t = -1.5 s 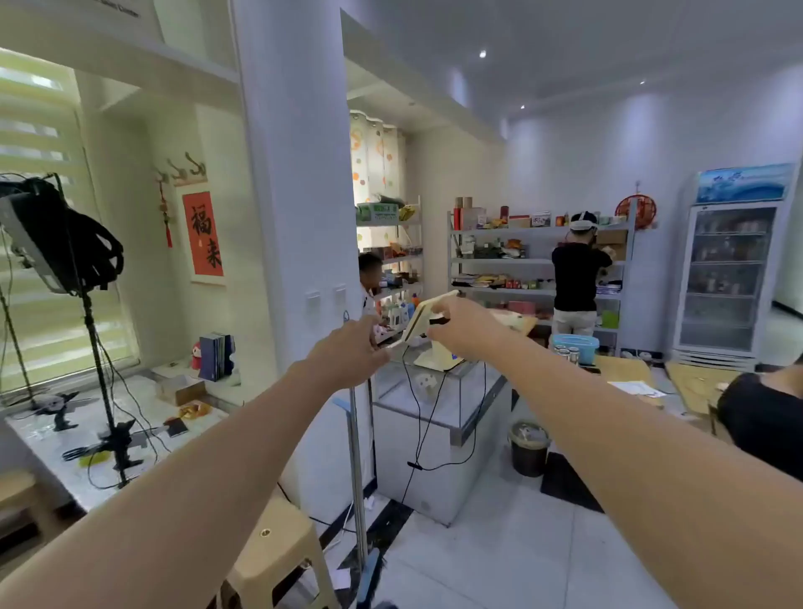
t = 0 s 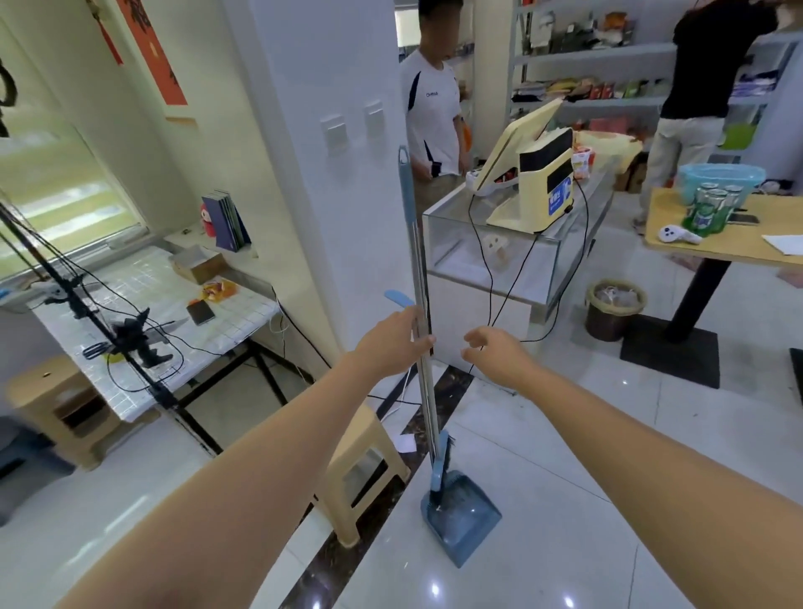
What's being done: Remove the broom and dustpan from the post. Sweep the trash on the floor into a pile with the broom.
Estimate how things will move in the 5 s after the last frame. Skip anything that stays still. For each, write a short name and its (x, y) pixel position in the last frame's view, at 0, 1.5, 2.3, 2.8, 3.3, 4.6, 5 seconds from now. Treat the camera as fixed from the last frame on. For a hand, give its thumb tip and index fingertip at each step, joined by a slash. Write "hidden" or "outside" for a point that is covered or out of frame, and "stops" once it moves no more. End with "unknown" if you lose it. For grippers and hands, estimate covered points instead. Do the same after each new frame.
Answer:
blue broom with metal handle: (422, 326) (458, 351) (505, 375) (566, 432) outside outside outside
blue long-handled dustpan: (452, 502) (418, 423) (423, 432) (463, 514) stops
left hand: (434, 335)/(421, 315) (412, 308)/(417, 317) (424, 309)/(422, 321) (501, 362)/(504, 371) (603, 563)/(607, 578) outside unknown
right hand: (462, 349)/(465, 336) (396, 215)/(404, 239) (439, 253)/(448, 272) (478, 324)/(484, 330) (570, 538)/(574, 516) outside unknown

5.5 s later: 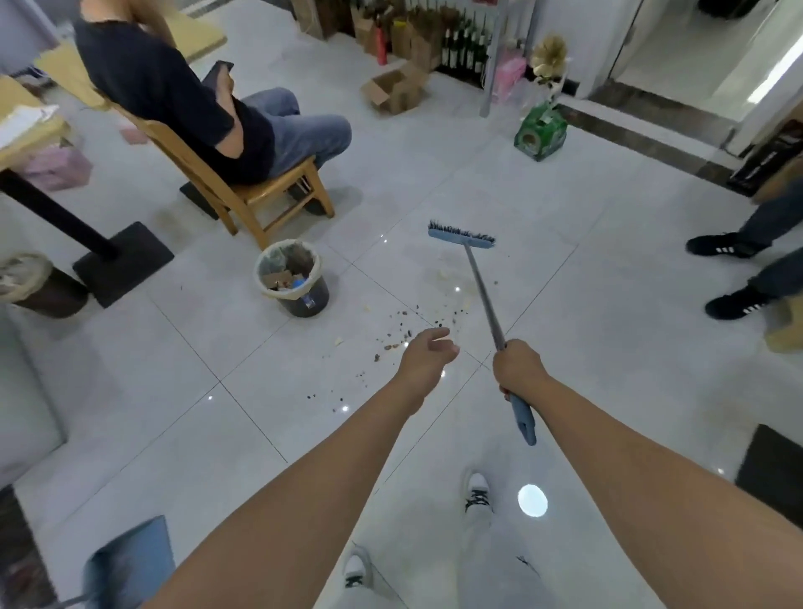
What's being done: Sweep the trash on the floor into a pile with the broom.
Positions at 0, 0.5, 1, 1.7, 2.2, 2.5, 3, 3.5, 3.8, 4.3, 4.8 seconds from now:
blue broom with metal handle: (491, 314) (501, 269) (492, 275) (436, 417) (429, 452) (482, 383) (590, 256) (583, 240) (574, 253) (518, 326) (435, 439)
small scraps of trash: (399, 339) (399, 339) (399, 339) (385, 363) (398, 365) (398, 365) (398, 365) (398, 365) (398, 365) (398, 365) (400, 387)
left hand: (457, 347)/(451, 332) (479, 289)/(474, 286) (467, 289)/(462, 288) (429, 399)/(430, 388) (417, 442)/(425, 427) (466, 395)/(469, 383) (569, 270)/(563, 267) (596, 262)/(607, 277) (584, 300)/(591, 292) (530, 384)/(536, 382) (445, 525)/(444, 538)
right hand: (502, 362)/(500, 362) (514, 294)/(509, 300) (501, 305)/(496, 308) (450, 467)/(448, 466) (457, 497)/(450, 508) (502, 432)/(496, 439) (599, 291)/(592, 293) (583, 269)/(585, 265) (570, 286)/(562, 289) (520, 358)/(515, 362) (436, 486)/(435, 485)

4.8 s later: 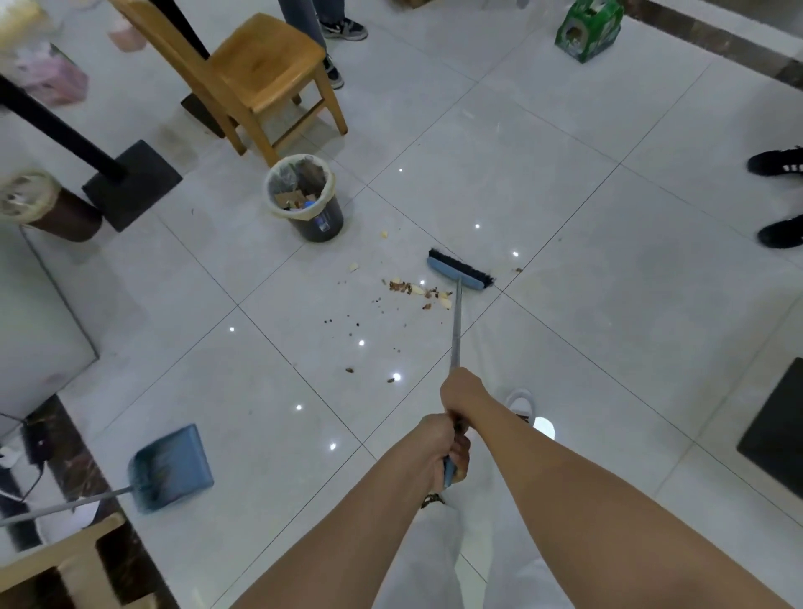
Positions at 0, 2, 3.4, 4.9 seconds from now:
blue broom with metal handle: (455, 345) (534, 349) (373, 312) (422, 286)
small scraps of trash: (419, 291) (411, 298) (411, 298) (392, 296)
left hand: (463, 427)/(463, 437) (517, 424)/(530, 436) (399, 379)/(400, 386) (502, 296)/(498, 288)
right hand: (455, 393)/(453, 393) (513, 384)/(517, 389) (393, 342)/(395, 343) (450, 303)/(452, 304)

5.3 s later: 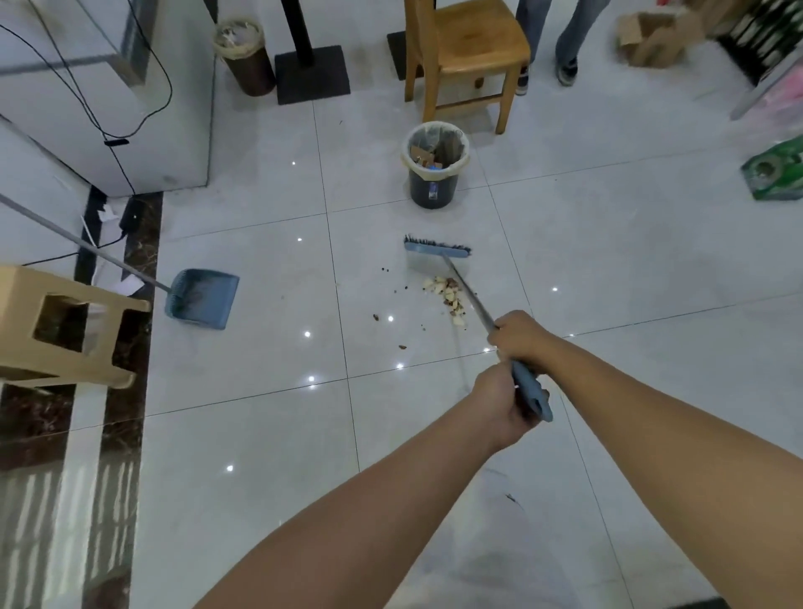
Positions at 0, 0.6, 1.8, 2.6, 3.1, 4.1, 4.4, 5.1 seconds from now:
blue broom with metal handle: (479, 310) (366, 318) (370, 275) (510, 329) (437, 366) (624, 300) (652, 283) (670, 302)
small scraps of trash: (448, 298) (448, 298) (448, 298) (473, 298) (480, 329) (566, 283) stops
left hand: (519, 366)/(542, 363) (388, 339)/(387, 343) (404, 302)/(418, 307) (536, 364)/(555, 373) (479, 386)/(503, 399) (663, 301)/(687, 304) (681, 288)/(713, 283) (726, 289)/(749, 273)
right hand: (490, 339)/(492, 345) (383, 328)/(383, 343) (410, 311)/(404, 312) (549, 380)/(551, 382) (502, 414)/(495, 425) (704, 311)/(704, 318) (727, 292)/(724, 300) (755, 280)/(737, 294)

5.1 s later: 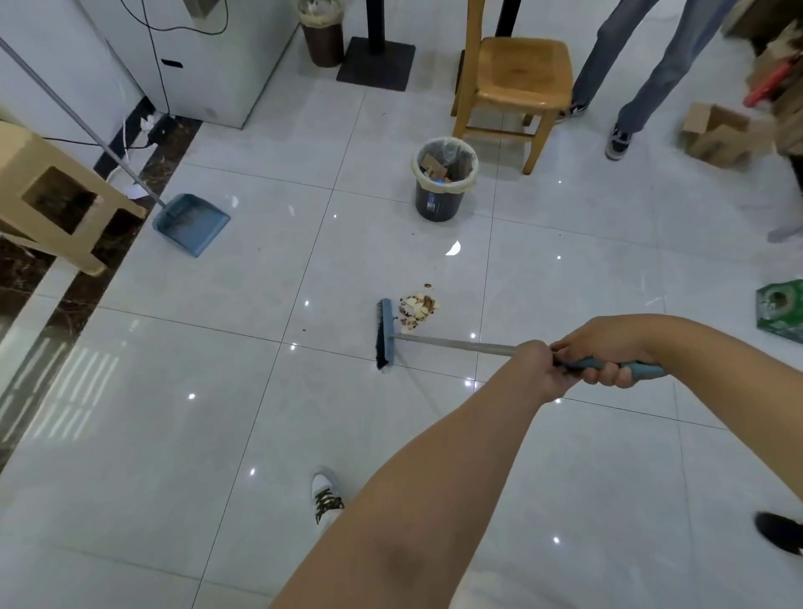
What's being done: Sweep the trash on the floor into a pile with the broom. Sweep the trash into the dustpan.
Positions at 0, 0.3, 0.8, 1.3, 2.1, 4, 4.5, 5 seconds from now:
blue broom with metal handle: (489, 349) (512, 332) (430, 228) (376, 201) (295, 281) outside outside outside
blue long-handled dustpan: (188, 222) (188, 222) (188, 222) (188, 222) (188, 222) (188, 222) outside outside
small scraps of trash: (417, 308) (426, 303) (414, 294) (414, 294) (395, 302) (415, 311) stops
left hand: (543, 356)/(571, 349) (561, 335)/(588, 330) (465, 266)/(481, 274) (371, 241)/(380, 249) (274, 316)/(271, 329) outside outside outside
right hand: (561, 354)/(549, 364) (580, 336)/(569, 349) (468, 266)/(461, 278) (374, 235)/(366, 230) (259, 322)/(240, 311) outside outside outside

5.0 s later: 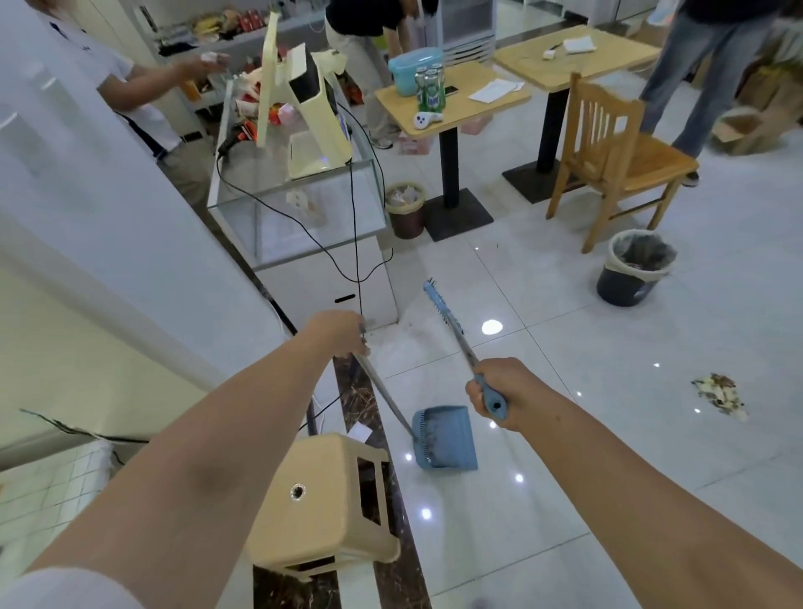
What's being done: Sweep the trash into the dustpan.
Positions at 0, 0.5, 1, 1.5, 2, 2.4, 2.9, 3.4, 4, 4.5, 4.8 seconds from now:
blue broom with metal handle: (468, 352) (619, 396) outside outside outside outside outside outside outside outside outside
blue long-handled dustpan: (440, 437) (546, 482) (797, 472) outside outside outside outside outside outside outside outside
small scraps of trash: (720, 393) (720, 393) (720, 393) (720, 393) (720, 393) (720, 393) (720, 393) (720, 393) (720, 393) outside outside
left hand: (367, 351)/(359, 332) (482, 391)/(470, 391) (709, 401)/(694, 390) outside outside outside outside outside outside outside outside
right hand: (478, 377)/(474, 373) (624, 432)/(627, 443) outside outside outside outside outside outside outside outside outside

